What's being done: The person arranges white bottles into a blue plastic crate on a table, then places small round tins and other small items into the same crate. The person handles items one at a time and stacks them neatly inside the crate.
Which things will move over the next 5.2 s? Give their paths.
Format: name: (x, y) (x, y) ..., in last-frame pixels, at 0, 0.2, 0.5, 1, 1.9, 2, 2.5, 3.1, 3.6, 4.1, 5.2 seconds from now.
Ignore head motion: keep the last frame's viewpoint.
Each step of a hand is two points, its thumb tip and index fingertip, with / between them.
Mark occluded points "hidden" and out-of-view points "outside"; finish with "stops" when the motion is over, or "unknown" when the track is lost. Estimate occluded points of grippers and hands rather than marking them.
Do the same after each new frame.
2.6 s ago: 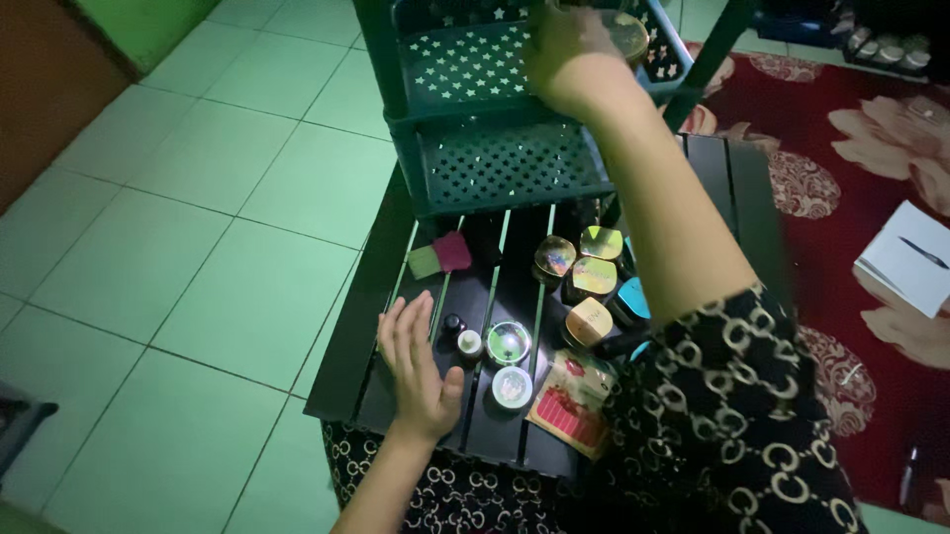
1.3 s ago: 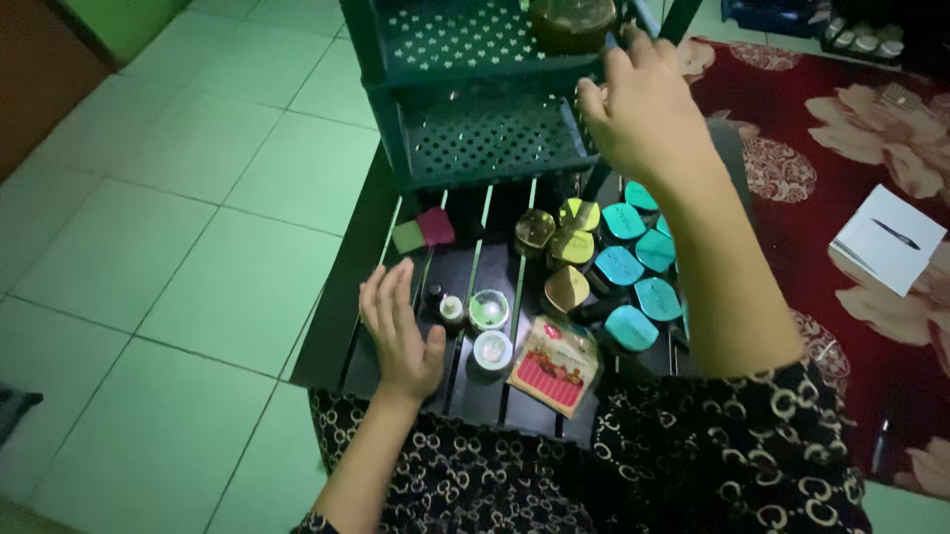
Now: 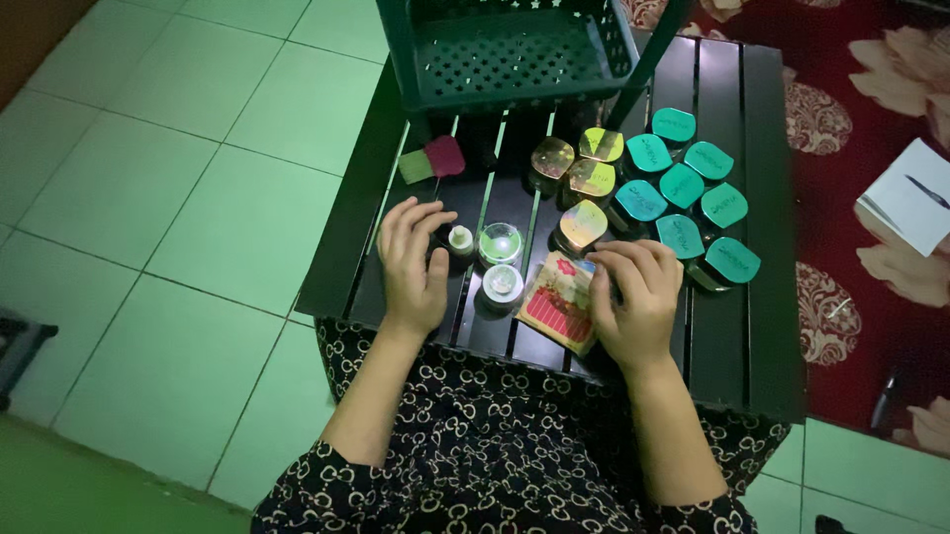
red and tan flat packet: (563, 301) (563, 301) (563, 301) (563, 301) (557, 320) (559, 314) (550, 249) (535, 234) outside hidden outside
small white bottle: (460, 242) (460, 242) (456, 243) (443, 237) (459, 222) stops
left hand: (445, 246)/(449, 216) (458, 250)/(454, 224) (460, 251)/(457, 232) (443, 239)/(437, 222) (453, 250)/(438, 219) (468, 258)/(459, 231) (528, 241)/(528, 229) (513, 220)/(510, 211) (427, 207)/(406, 175) (437, 216)/(419, 188) (440, 214)/(423, 185)
right hand: (598, 267)/(595, 257) (602, 268)/(598, 260) (604, 270)/(601, 262) (627, 268)/(622, 263) (575, 311)/(589, 299) (579, 307)/(591, 298) (582, 234)/(587, 215) (574, 217)/(559, 199) outside unknown

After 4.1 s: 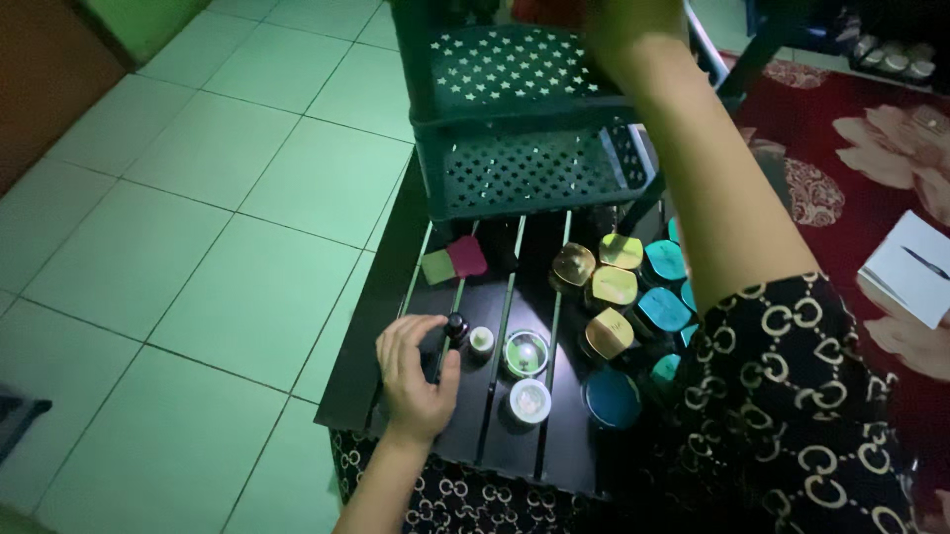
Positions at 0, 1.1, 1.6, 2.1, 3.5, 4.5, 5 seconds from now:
round blue tin: (610, 398) (610, 398) (610, 398) (610, 398) (610, 398) (578, 409) (576, 403)
left hand: (455, 348)/(438, 321) (458, 346)/(442, 317) (461, 346)/(444, 316) (459, 345)/(442, 321) (484, 376)/(468, 338) stops

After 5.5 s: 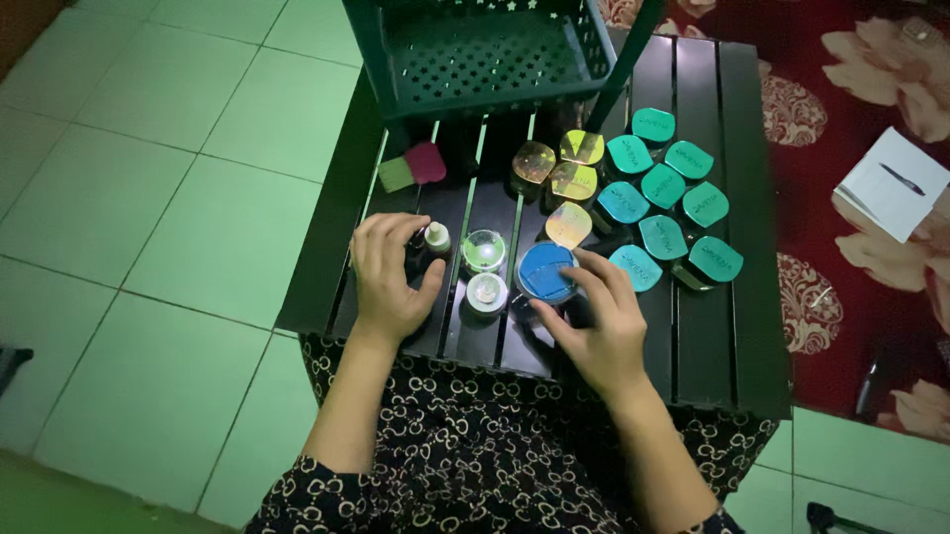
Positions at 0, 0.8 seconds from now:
round blue tin: (548, 273) outside
right hand: (538, 302)/(565, 268) outside

